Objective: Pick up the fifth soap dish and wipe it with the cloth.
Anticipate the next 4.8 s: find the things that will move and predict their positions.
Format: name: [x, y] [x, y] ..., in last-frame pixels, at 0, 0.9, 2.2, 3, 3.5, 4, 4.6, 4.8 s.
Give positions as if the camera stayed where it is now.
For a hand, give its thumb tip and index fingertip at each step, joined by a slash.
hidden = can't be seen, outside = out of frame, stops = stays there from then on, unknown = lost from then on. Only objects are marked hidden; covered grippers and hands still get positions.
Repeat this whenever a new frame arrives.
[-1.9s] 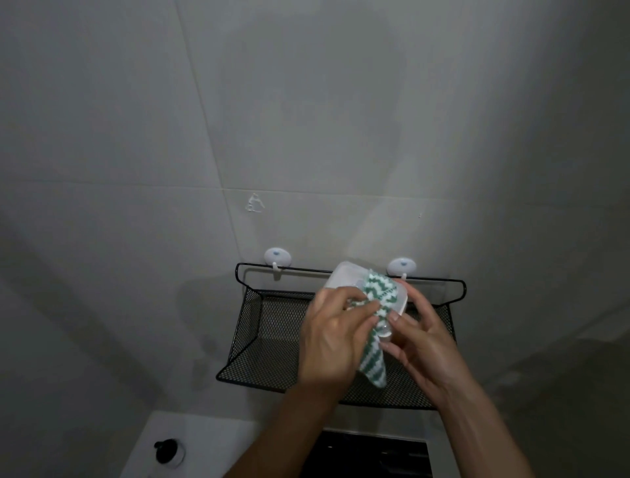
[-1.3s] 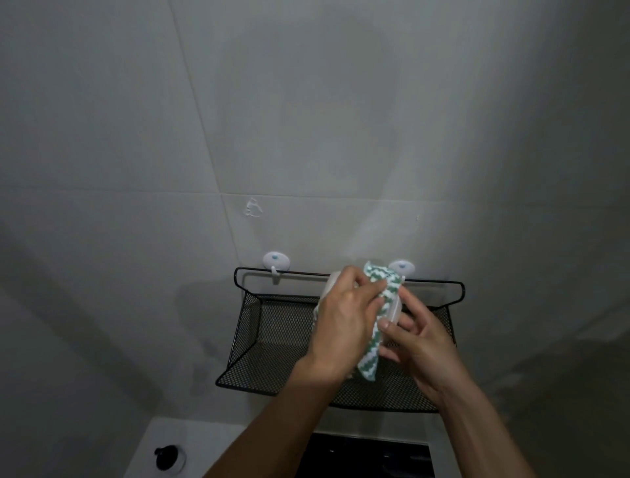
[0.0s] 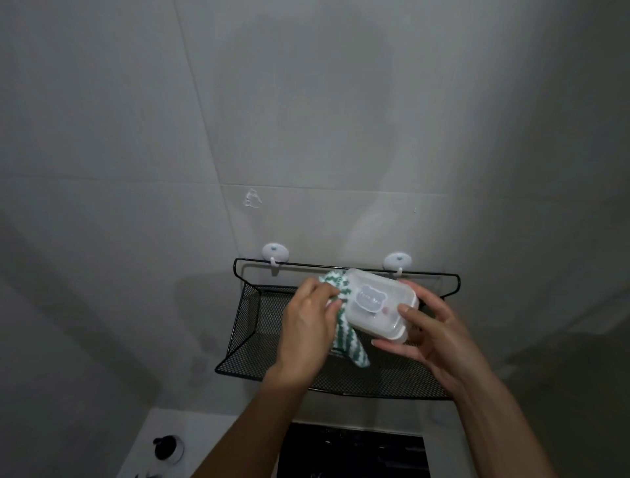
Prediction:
white soap dish with clear hinged lid: [377, 304] [371, 312] [391, 309] [380, 307] [378, 303] [386, 298] [388, 309] [387, 302]
green and white zigzag cloth: [343, 317] [343, 361] [342, 301] [370, 280] [359, 278] [361, 267] [390, 272] [370, 263]
left hand: [336, 301]/[337, 294] [348, 321]/[347, 302] [334, 286]/[329, 276] [364, 295]/[378, 264] [354, 282]/[355, 254] [365, 286]/[361, 256] [377, 292]/[401, 279] [358, 296]/[377, 273]
right hand: [394, 313]/[394, 286] [408, 303]/[392, 307] [409, 319]/[404, 300] [385, 315]/[382, 289] [385, 314]/[387, 291] [382, 320]/[392, 284] [395, 305]/[392, 286] [402, 308]/[398, 286]

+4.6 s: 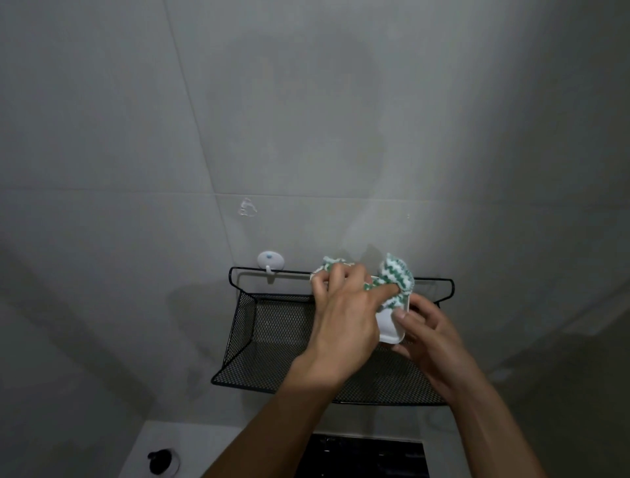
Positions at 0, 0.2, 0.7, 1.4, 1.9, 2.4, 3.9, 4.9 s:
white soap dish with clear hinged lid: [384, 315] [382, 308] [378, 309] [369, 317] [377, 319] [375, 314] [377, 293] [381, 302]
green and white zigzag cloth: [385, 279] [364, 270] [359, 271] [353, 271] [367, 274] [359, 269] [361, 309] [333, 354]
left hand: [372, 298]/[396, 285] [354, 303]/[372, 279] [345, 297]/[362, 277] [339, 300]/[356, 269] [365, 304]/[373, 271] [353, 289]/[360, 268] [361, 320]/[369, 312] [342, 339]/[341, 310]
right hand: [390, 311]/[387, 292] [397, 314]/[393, 292] [391, 318]/[391, 295] [381, 349]/[376, 302] [389, 324]/[383, 297] [381, 330]/[382, 291] [407, 301]/[398, 281] [403, 302]/[402, 282]

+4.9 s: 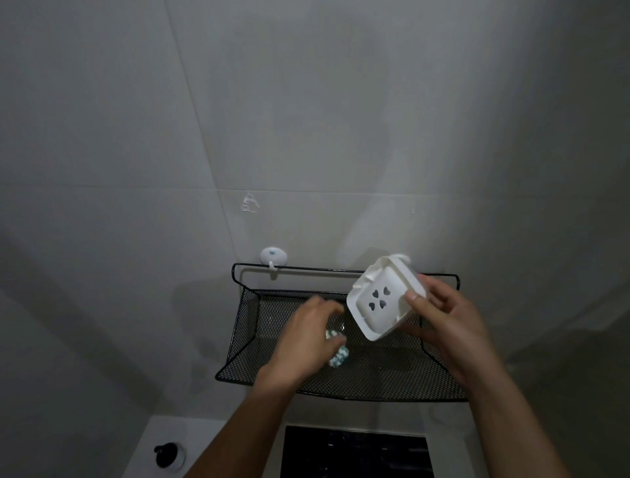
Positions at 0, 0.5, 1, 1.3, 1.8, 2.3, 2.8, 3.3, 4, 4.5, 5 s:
white soap dish with clear hinged lid: [386, 298] [359, 311] [347, 295] [351, 295] [346, 296] [358, 304] [391, 306] [389, 301] [368, 295] [369, 294] [358, 276]
green and white zigzag cloth: [337, 350] [329, 350] [319, 350] [319, 350] [319, 350] [319, 350] [330, 346] [311, 318] [344, 281] [355, 295] [384, 308]
left hand: [346, 335]/[345, 306] [373, 325]/[354, 269] [339, 317]/[314, 265] [330, 317]/[313, 271] [310, 265]/[320, 267] [323, 294]/[321, 268] [320, 346]/[328, 324] [308, 298]/[303, 297] [343, 298]/[339, 263] [352, 294]/[353, 283] [387, 294]/[387, 281]
right hand: [408, 298]/[407, 277] [362, 318]/[367, 285] [378, 322]/[372, 292] [384, 323]/[384, 281] [376, 340]/[381, 284] [395, 324]/[380, 309] [423, 330]/[409, 316] [417, 322]/[405, 307] [388, 314]/[382, 297] [387, 313]/[377, 294] [390, 300]/[375, 283]

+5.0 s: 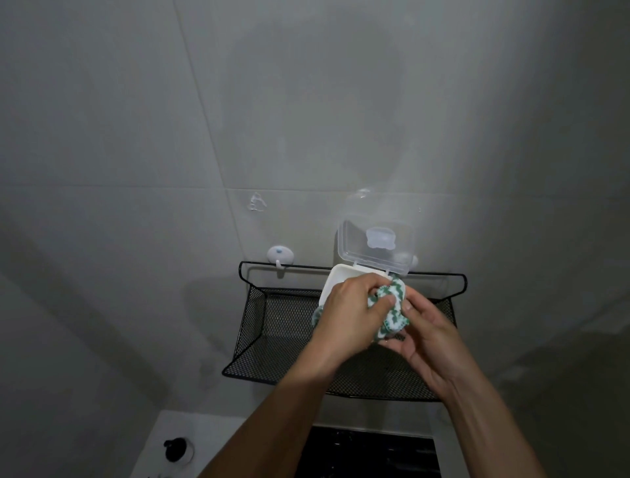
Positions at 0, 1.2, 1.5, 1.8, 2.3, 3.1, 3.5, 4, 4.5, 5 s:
white soap dish with clear hinged lid: [364, 276] [370, 285] [382, 294] [387, 291] [377, 287] [369, 273] [384, 285] [398, 294] [371, 306] [374, 325]
green and white zigzag cloth: [389, 307] [388, 318] [365, 317] [344, 314] [364, 288] [377, 324] [375, 308] [329, 337] [316, 348] [316, 348]
left hand: [393, 294]/[394, 281] [395, 328]/[400, 315] [373, 323]/[373, 315] [348, 314]/[356, 299] [365, 286]/[366, 279] [399, 293]/[390, 290] [368, 315]/[377, 306] [328, 340]/[331, 334] [321, 266]/[320, 261] [340, 287]/[336, 283]
right hand: [396, 300]/[382, 283] [397, 307]/[387, 293] [409, 309]/[398, 301] [414, 310]/[402, 301] [392, 305]/[383, 291] [393, 298]/[380, 278] [410, 301]/[400, 290] [429, 309]/[413, 298] [402, 309]/[394, 304] [399, 306]/[391, 298]

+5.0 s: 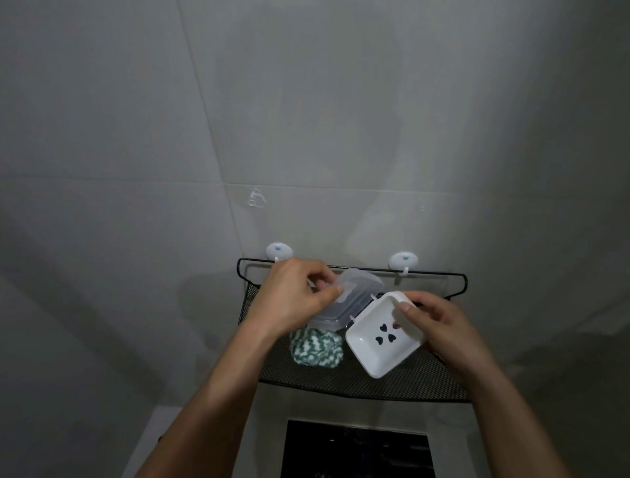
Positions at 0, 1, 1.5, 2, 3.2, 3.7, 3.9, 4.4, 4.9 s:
white soap dish with clear hinged lid: [374, 323] [366, 275] [388, 276] [394, 275] [376, 267] [384, 263] [380, 271] stops
green and white zigzag cloth: [316, 346] [325, 347] [329, 347] [315, 324] [354, 321] [384, 323] [390, 340] [355, 333] [372, 312]
left hand: [341, 285]/[337, 281] [337, 335]/[346, 332] [329, 351]/[333, 324] [311, 297]/[320, 297] [349, 288]/[349, 286] [391, 312]/[409, 310] [388, 329]/[408, 332] [360, 319]/[359, 319] [381, 305]/[376, 292]
right hand: [400, 305]/[391, 297] [391, 312]/[369, 305] [410, 313]/[391, 305] [417, 311]/[399, 302] [398, 304]/[378, 294] [402, 303]/[386, 288] [401, 309]/[384, 295] [406, 308]/[388, 301] [409, 304]/[391, 295]

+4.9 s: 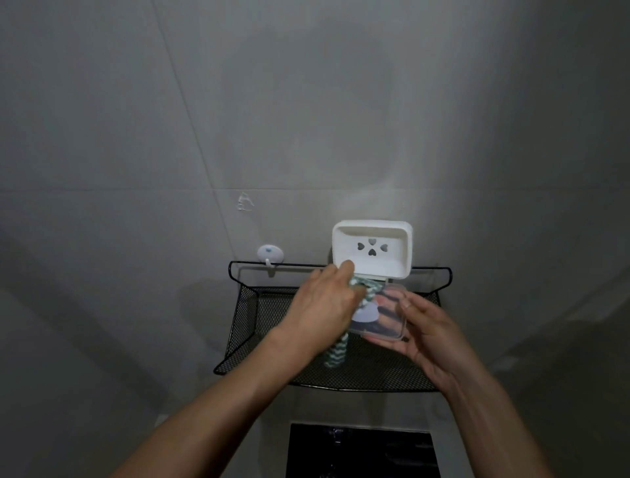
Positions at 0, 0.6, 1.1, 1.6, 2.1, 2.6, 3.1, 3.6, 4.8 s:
white soap dish with clear hinged lid: [371, 266] [379, 262] [373, 267] [380, 268] [398, 261] [394, 259] [383, 282] [347, 326] [245, 303]
green and white zigzag cloth: [354, 306] [345, 319] [351, 326] [349, 330] [324, 322] [316, 335] [309, 348] stops
left hand: [368, 300]/[364, 289] [345, 310]/[345, 305] [351, 317]/[352, 320] [358, 310]/[355, 312] [321, 328]/[319, 313] [354, 330]/[348, 314] [330, 298]/[334, 299] [309, 273]/[318, 273] [213, 330]/[202, 287]
right hand: [395, 299]/[379, 291] [403, 297]/[388, 290] [398, 302]/[383, 297] [407, 302]/[391, 297] [421, 299]/[405, 291] [397, 303]/[389, 289] [392, 314]/[387, 305] [383, 334]/[381, 314] [280, 310]/[272, 272]

